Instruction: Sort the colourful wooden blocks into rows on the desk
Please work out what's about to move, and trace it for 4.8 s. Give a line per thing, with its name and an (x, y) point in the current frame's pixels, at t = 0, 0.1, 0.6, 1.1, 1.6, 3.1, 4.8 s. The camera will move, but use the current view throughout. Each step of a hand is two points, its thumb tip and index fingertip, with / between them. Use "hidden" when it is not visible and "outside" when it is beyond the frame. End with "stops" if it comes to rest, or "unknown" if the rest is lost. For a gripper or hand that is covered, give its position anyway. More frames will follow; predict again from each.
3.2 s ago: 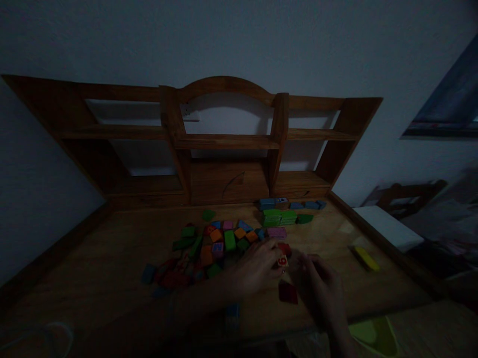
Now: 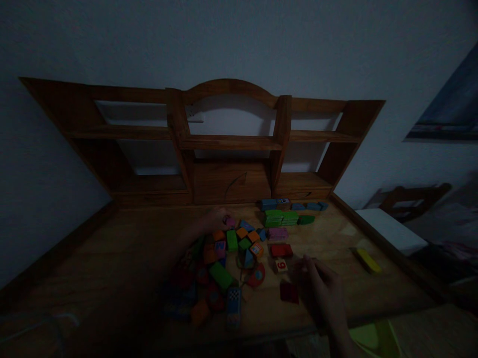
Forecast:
pink wooden cube: (229, 221) (229, 217) (294, 223) (292, 235) hidden (290, 232) (290, 231)
left hand: (235, 227)/(229, 226) (233, 222)/(230, 219) (296, 234)/(298, 222) (298, 239)/(294, 234) unknown

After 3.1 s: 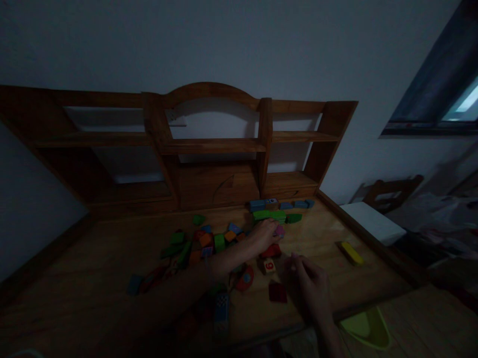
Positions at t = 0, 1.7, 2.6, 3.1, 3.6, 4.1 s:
purple wooden cube: (207, 253) hidden (292, 232) stops

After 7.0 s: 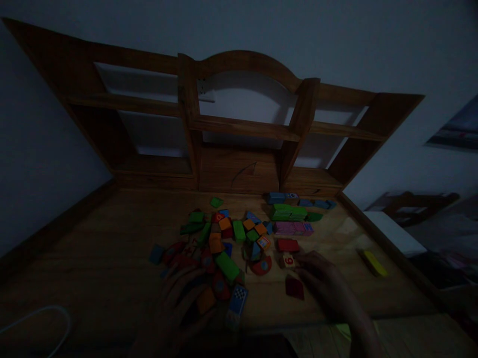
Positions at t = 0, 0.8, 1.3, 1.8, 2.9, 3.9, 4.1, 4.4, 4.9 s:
red half-round block with blue dot: (261, 266) (261, 266) (257, 266) (256, 266) (315, 277) (309, 245) (309, 245) stops
left hand: (204, 303)/(207, 281) (206, 302)/(207, 283) (210, 308)/(209, 281) (210, 305)/(209, 280) (225, 325)/(223, 290) stops
right hand: (303, 268)/(293, 265) (296, 277)/(287, 269) (277, 279)/(256, 262) (271, 273)/(257, 263) (324, 290)/(321, 271) (319, 250)/(311, 242) (316, 250)/(307, 242) (314, 251)/(305, 241) (320, 252)/(317, 241)

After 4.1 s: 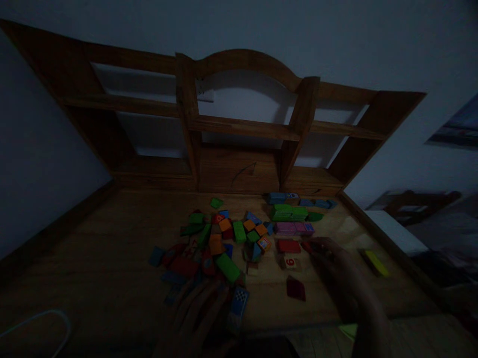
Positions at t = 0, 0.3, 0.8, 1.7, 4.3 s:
red half-round block with blue dot: hidden hidden hidden (221, 285) (312, 243)
left hand: (224, 325)/(225, 292) (224, 324)/(226, 292) (226, 326)/(224, 290) (226, 337)/(237, 329) (226, 328)/(236, 310)
right hand: (317, 251)/(308, 242) (315, 251)/(306, 242) (321, 253)/(318, 241) (226, 293)/(221, 284) (315, 244)/(311, 234)

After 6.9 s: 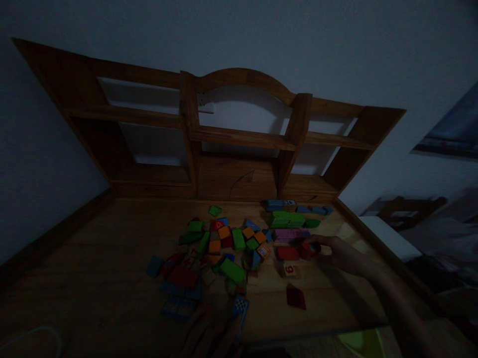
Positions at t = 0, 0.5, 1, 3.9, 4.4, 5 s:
red half-round block: (172, 265) (172, 265) (172, 265) (330, 240) (313, 246) (313, 246)
right hand: (316, 257)/(300, 243) (315, 256)/(302, 242) (324, 265)/(316, 256) (330, 248)/(328, 236) (313, 252)/(309, 243) (311, 251)/(306, 243)

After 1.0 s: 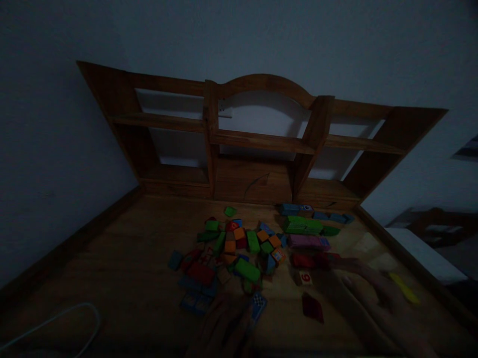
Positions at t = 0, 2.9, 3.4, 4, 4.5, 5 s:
red half-round block: (190, 259) (351, 250) (332, 255) stops
right hand: (345, 277)/(335, 266) (352, 259)/(350, 247) (332, 262)/(327, 252) (330, 261)/(323, 251) (329, 262)/(324, 252) (334, 268)/(320, 254)

